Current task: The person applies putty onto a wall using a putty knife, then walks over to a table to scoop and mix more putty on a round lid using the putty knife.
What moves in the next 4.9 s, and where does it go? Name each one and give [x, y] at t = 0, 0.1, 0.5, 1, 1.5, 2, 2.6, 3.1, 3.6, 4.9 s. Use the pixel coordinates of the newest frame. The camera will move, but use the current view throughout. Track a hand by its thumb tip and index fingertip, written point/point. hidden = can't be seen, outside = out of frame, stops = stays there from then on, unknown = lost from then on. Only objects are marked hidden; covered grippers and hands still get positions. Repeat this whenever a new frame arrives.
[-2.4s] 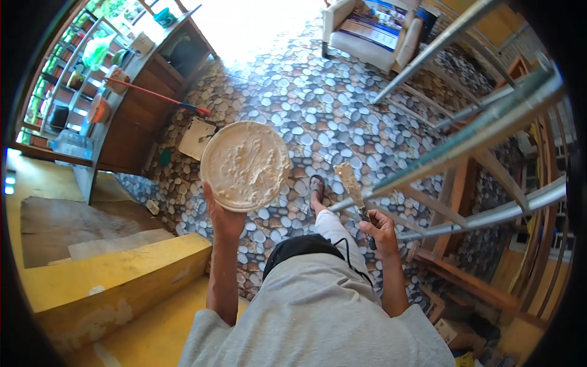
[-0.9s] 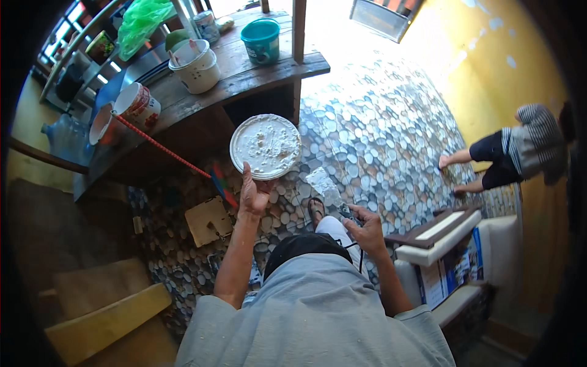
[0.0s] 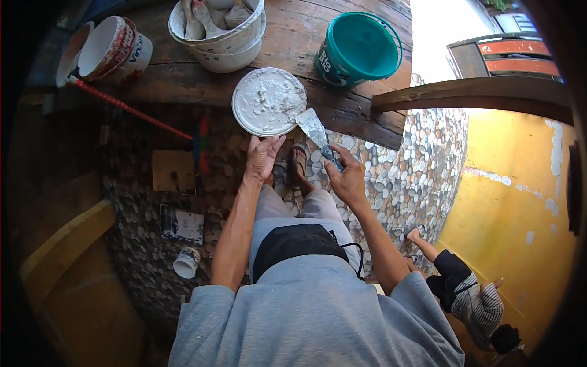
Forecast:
round white lid with putty: [269, 102] [267, 103] [272, 104] [270, 98] [267, 97] [275, 95] [277, 94] stops
wide putty knife with dark handle: [319, 139] [318, 143] [321, 133] [323, 117] [320, 117] [335, 120] [336, 108] [317, 97] [310, 98] [298, 118]
left hand: [273, 135]/[269, 121] [276, 137]/[268, 124] [284, 134]/[277, 125] [280, 129]/[272, 121] [277, 128]/[257, 120] [277, 128]/[247, 120] [281, 127]/[246, 118] [280, 126]/[247, 117] [280, 125]/[260, 119] [301, 139]/[309, 140]
right hand: [326, 162]/[331, 146] [328, 163]/[331, 148] [335, 155]/[335, 141] [343, 132]/[338, 119] [341, 133]/[335, 119] [355, 135]/[351, 122] [353, 121]/[347, 109] [334, 111]/[331, 96] [338, 123]/[324, 105] [304, 100]/[304, 85]

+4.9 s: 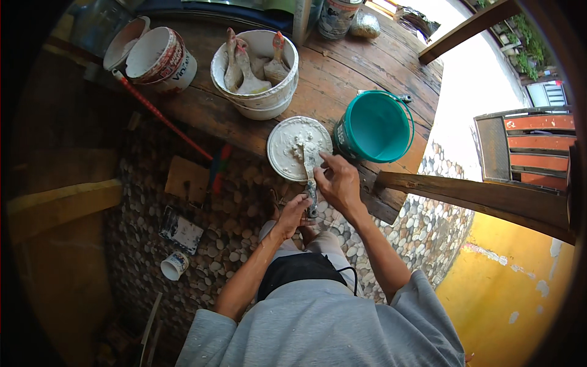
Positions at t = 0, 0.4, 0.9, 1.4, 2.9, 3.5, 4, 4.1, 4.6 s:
wide putty knife with dark handle: [310, 177] [311, 180] [311, 183] [313, 184] [307, 176] [306, 174] [279, 177] stops
paintbrush with orange-tipped handle: [276, 62] [276, 62] [276, 62] [276, 62] [402, 124] [391, 134] [360, 151] [335, 151] [320, 150]
left hand: [307, 197]/[314, 199] [311, 204]/[313, 202] [310, 208]/[310, 206] [313, 209]/[313, 211] [309, 194]/[309, 201] [307, 191]/[311, 194] [279, 193]/[284, 195] stops
right hand: [315, 168]/[319, 154] [251, 74]/[261, 73] [260, 74]/[268, 72] [289, 40]/[293, 33] [412, 118]/[412, 120] [405, 134]/[403, 134] [375, 161]/[377, 158] [347, 160]/[350, 156] [328, 160]/[330, 157]

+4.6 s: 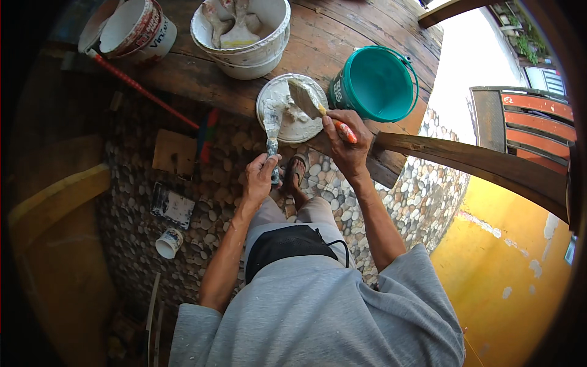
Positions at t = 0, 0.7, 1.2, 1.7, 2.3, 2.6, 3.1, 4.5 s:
paintbrush with orange-tipped handle: [316, 107] [393, 99] [374, 90] [380, 94] [315, 107] [318, 106] [400, 94] [390, 77]
right hand: [326, 118]/[328, 115] [420, 121]/[415, 119] [377, 83]/[381, 85] [404, 113]/[404, 108] [328, 119]/[332, 115] [330, 121]/[333, 117] [422, 121]/[422, 117] [398, 68]/[409, 65]

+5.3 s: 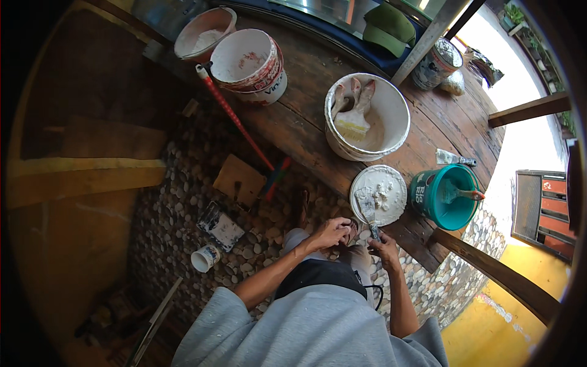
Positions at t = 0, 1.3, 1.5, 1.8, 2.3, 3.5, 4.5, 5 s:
wide putty knife with dark handle: [371, 223] [366, 222] [362, 228] [355, 221] [352, 212] [361, 228] [365, 225] [363, 224]
narrow putty knife with dark handle: [455, 159] [454, 153] [451, 156] [472, 145] [442, 196] [388, 230] [392, 229] [387, 229]
left hand: [349, 229]/[350, 223] [375, 232]/[376, 235] [370, 234]/[371, 235] [361, 238]/[363, 237] [347, 222]/[351, 227] [355, 238]/[355, 241] [355, 236]/[359, 239] [357, 230]/[361, 234]
right hand: [369, 237]/[368, 236] [466, 159]/[466, 156] [466, 163]/[467, 161] [473, 158]/[478, 157] [441, 206]/[442, 195] [379, 242]/[383, 233] stops

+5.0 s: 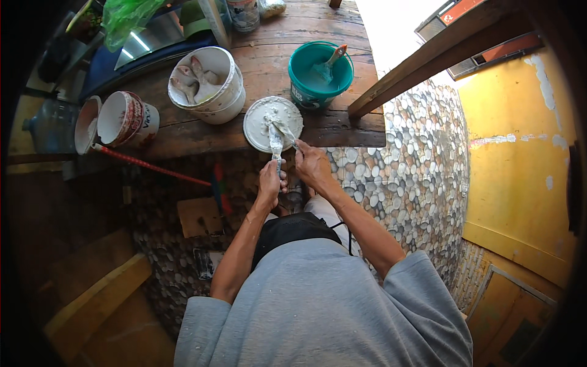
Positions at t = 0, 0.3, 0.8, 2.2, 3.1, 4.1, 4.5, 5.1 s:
narrow putty knife with dark handle: [291, 138] [289, 148] [282, 139] [291, 152] [299, 127] [305, 148] [295, 132] [298, 129]
left hand: [274, 161]/[284, 162] [267, 158]/[277, 157] [274, 162]/[283, 164] [275, 163]/[275, 168] [280, 175]/[281, 180] [272, 161]/[278, 164] [267, 164]/[274, 165] [267, 164]/[275, 165]
right hand: [299, 151]/[299, 142] [302, 168]/[300, 156] [288, 160]/[290, 150] [307, 177]/[305, 162] [309, 140]/[304, 141] [315, 162]/[314, 151] [306, 149]/[308, 142] [308, 150]/[310, 140]

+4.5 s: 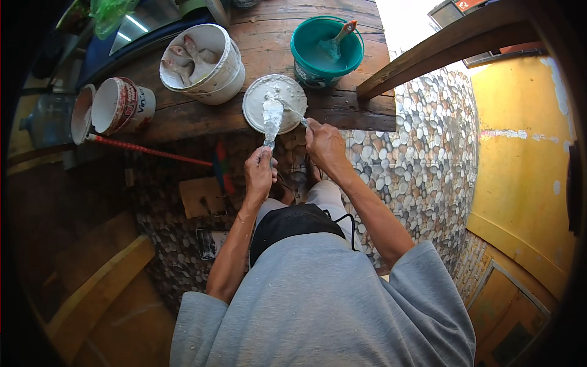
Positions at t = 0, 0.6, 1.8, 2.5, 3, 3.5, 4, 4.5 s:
wide putty knife with dark handle: [271, 131] [272, 133] [264, 138] [256, 142] [251, 146] [258, 153] [243, 171] [231, 168]
narrow putty knife with dark handle: [297, 115] [299, 111] [294, 132] [303, 109] [302, 111] [233, 126] [166, 128] [172, 109]
left hand: [266, 149]/[274, 150] [266, 149]/[275, 149] [265, 155]/[255, 145] [258, 163]/[248, 154] [253, 165]/[244, 158] [258, 172]/[254, 172] [243, 179]/[243, 175] [229, 184]/[232, 182]
right hand: [309, 133]/[311, 125] [310, 135]/[313, 124] [311, 158]/[308, 142] [318, 129]/[314, 129] [316, 134]/[315, 133] [275, 135]/[270, 124] [201, 143]/[189, 129] [193, 130]/[185, 116]

